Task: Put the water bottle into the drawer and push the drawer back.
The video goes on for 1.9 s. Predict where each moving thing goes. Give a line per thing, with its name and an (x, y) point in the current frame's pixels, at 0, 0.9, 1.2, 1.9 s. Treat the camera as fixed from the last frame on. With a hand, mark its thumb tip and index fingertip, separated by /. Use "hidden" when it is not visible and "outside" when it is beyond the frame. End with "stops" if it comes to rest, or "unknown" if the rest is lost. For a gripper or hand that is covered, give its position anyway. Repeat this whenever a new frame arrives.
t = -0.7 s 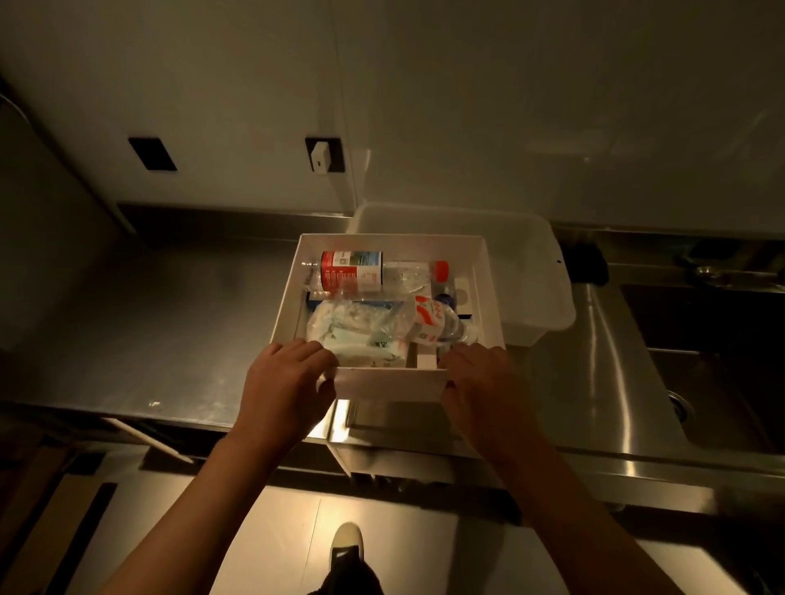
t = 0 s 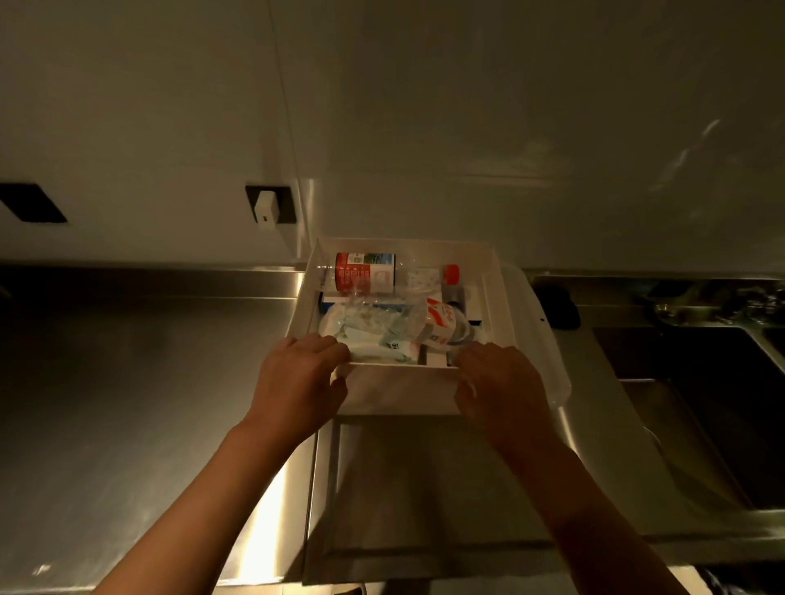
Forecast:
white plastic drawer with bottles and packets: (400, 321) (388, 309) stops
left hand: (343, 380)/(349, 368) (347, 367)/(355, 355) (349, 362)/(358, 352) (355, 363)/(365, 354)
right hand: (464, 383)/(457, 370) (439, 363)/(434, 352) stops

